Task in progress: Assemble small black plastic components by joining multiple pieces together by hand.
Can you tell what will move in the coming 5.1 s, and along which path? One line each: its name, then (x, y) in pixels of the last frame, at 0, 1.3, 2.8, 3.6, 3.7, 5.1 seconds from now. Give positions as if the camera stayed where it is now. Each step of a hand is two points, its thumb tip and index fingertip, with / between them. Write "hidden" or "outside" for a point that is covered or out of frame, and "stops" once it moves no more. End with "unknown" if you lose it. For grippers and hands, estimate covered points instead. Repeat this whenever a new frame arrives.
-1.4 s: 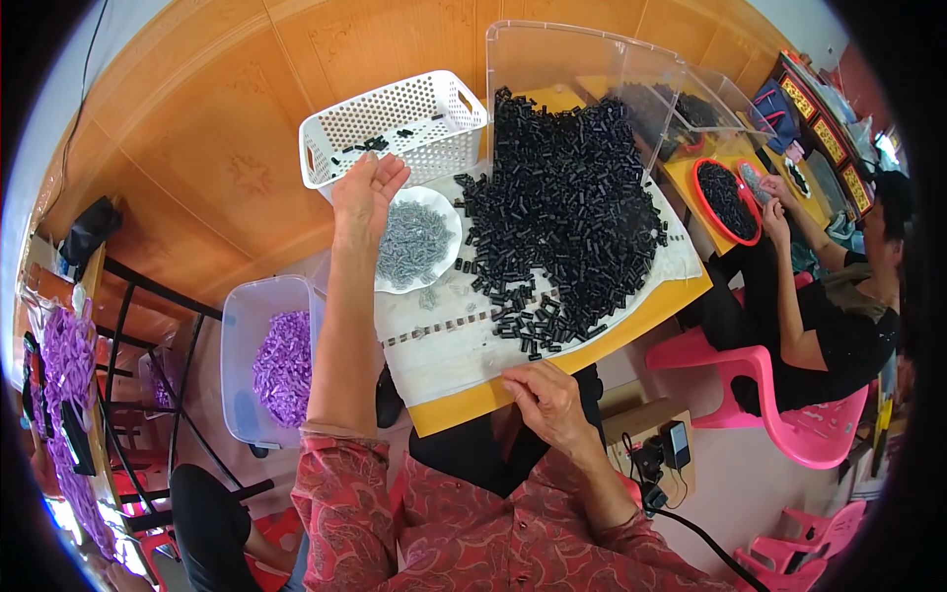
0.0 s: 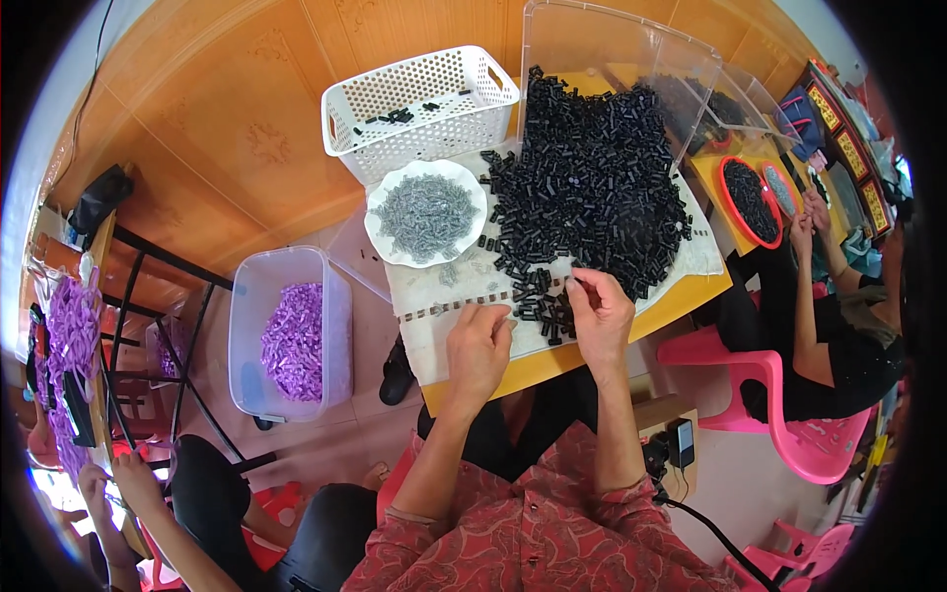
small black plastic piece: (570, 280) (503, 356) (468, 349) (472, 347) (473, 348) (480, 354)
left hand: (507, 323)/(506, 314) (492, 362)/(502, 340) (470, 359)/(464, 344) (463, 358)/(466, 343) (464, 357)/(467, 342) (470, 363)/(472, 344)
right hand: (573, 287)/(575, 275) (533, 344)/(531, 332) (492, 271)/(497, 270) (506, 316)/(511, 314) (507, 322)/(510, 320) (498, 361)/(499, 361)

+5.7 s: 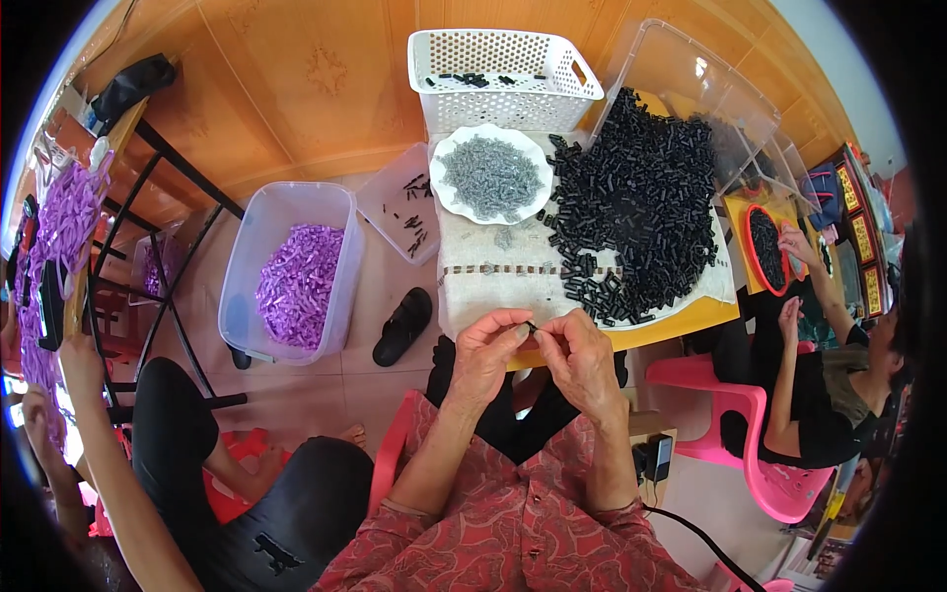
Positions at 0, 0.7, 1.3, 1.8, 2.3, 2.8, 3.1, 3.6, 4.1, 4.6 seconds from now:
right hand: (545, 334)/(554, 332) (551, 331)/(553, 325) (550, 336)/(554, 324) (551, 343)/(555, 331) (552, 342)/(553, 331) (553, 338)/(553, 331) (552, 340)/(554, 333) (554, 351)/(560, 336) stops

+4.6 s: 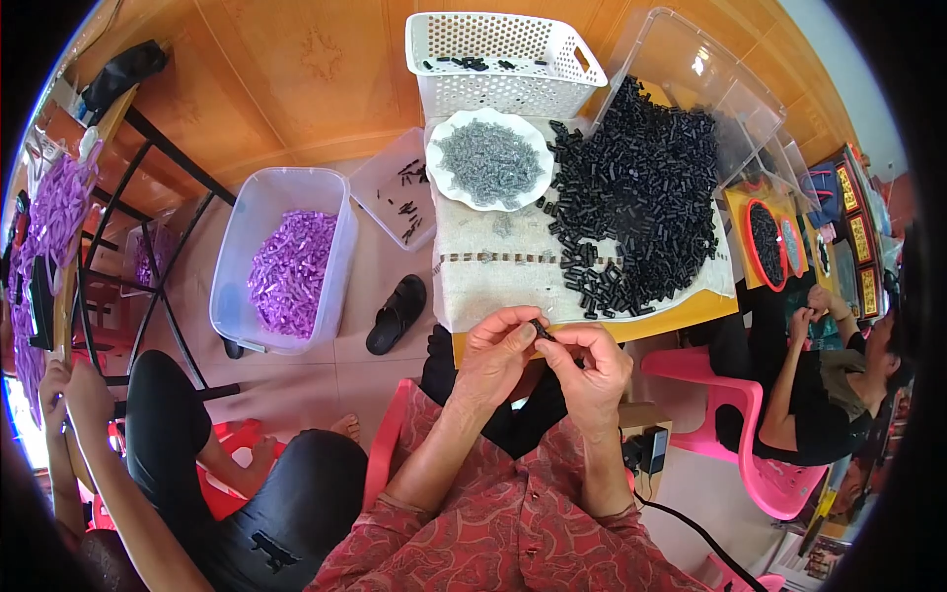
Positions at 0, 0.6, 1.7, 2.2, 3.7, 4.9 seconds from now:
small black plastic piece: (537, 327) (543, 333) (542, 338) (544, 343) (552, 349) (547, 334)
small black plastic piece: (543, 333) (546, 338) (543, 343) (545, 346) (553, 350) (548, 340)
left hand: (525, 332)/(532, 312) (532, 336)/(538, 317) (529, 338)/(538, 314) (534, 336)/(541, 311) (540, 356)/(555, 324) (534, 335)/(542, 317)

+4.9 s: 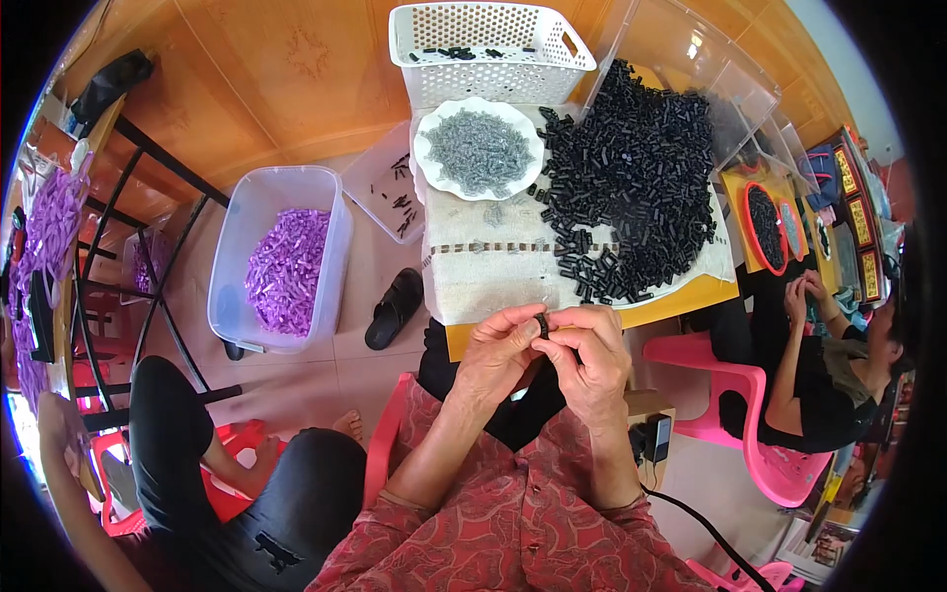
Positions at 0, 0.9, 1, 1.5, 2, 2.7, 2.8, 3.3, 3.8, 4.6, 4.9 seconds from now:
left hand: (528, 326)/(536, 306) (532, 326)/(539, 303) (531, 329)/(538, 300) (535, 330)/(539, 292) (543, 355)/(543, 302) (539, 337)/(540, 295) (537, 332)/(538, 295) (495, 189)/(491, 171) (462, 57)/(463, 61) (513, 286)/(517, 273) (534, 303)/(539, 292)
right hand: (544, 339)/(563, 336) (545, 340)/(562, 315) (542, 342)/(559, 309) (541, 342)/(551, 313) (545, 341)/(557, 313) (549, 334)/(559, 305) (548, 336)/(555, 307) (556, 328)/(563, 312) (571, 325)/(574, 315) (597, 248)/(598, 235) (585, 285)/(586, 270)

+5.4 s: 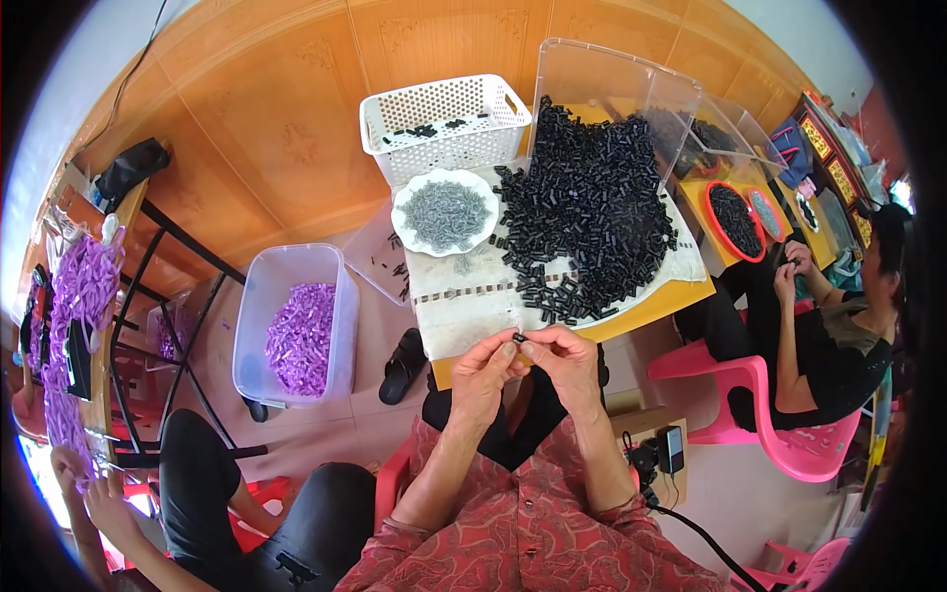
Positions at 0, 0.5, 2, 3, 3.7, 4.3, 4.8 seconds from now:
small black plastic piece: (518, 337) (511, 348) (500, 335) (502, 331) (499, 328) (480, 324) (476, 321)
left hand: (507, 346)/(513, 330) (503, 350)/(510, 342) (492, 338)/(498, 327) (498, 340)/(501, 322) (492, 337)/(496, 322) (473, 330)/(478, 318) (470, 328)/(474, 312)
right hand: (528, 347)/(527, 335) (520, 361)/(520, 353) (570, 262)/(560, 243) (565, 274)/(563, 267) (527, 310)/(523, 304) (507, 271)/(505, 266) (503, 268)/(503, 265)

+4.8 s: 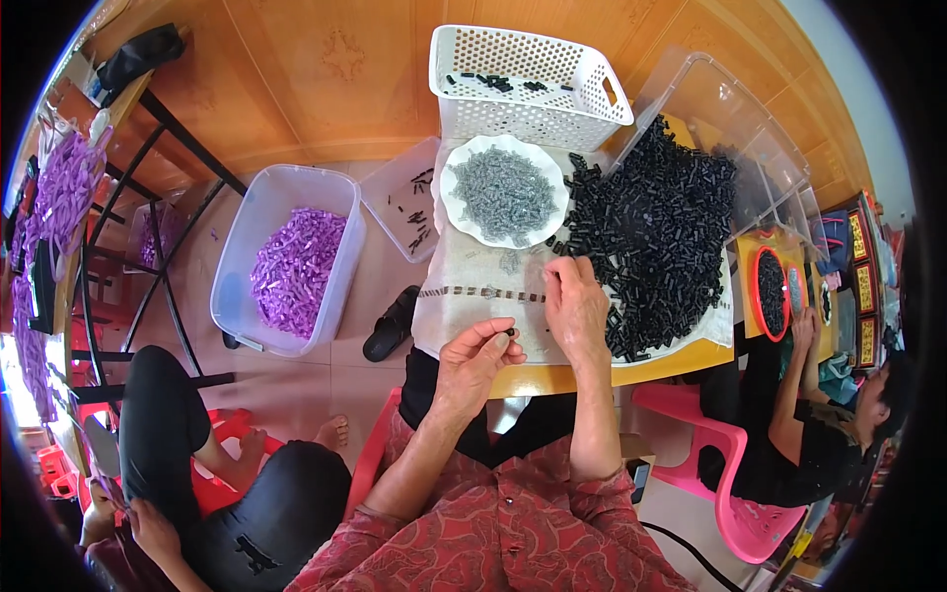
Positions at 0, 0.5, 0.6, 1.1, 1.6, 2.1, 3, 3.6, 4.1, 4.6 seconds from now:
small black plastic piece: (511, 332) (513, 334) (515, 336) (525, 346) stops
small black plastic piece: hidden hidden hidden hidden (548, 351) (552, 353) (533, 360) (530, 356) (528, 355) (522, 361)
left hand: (502, 337)/(510, 320) (505, 342)/(510, 325) (507, 345)/(512, 328) (516, 350)/(524, 334) (505, 344)/(519, 326) (513, 347)/(523, 332) (506, 348)/(517, 329) (513, 352)/(522, 333) (516, 348)/(521, 330) (506, 345)/(518, 331)
right hand: (553, 277)/(554, 273) (535, 342)/(536, 336) (538, 342)/(537, 337) (542, 348)/(546, 340) (555, 355)/(548, 337) (558, 364)/(556, 347) (538, 370)/(539, 356) (534, 370)/(536, 356) (535, 369)/(538, 359) (522, 374)/(533, 367)

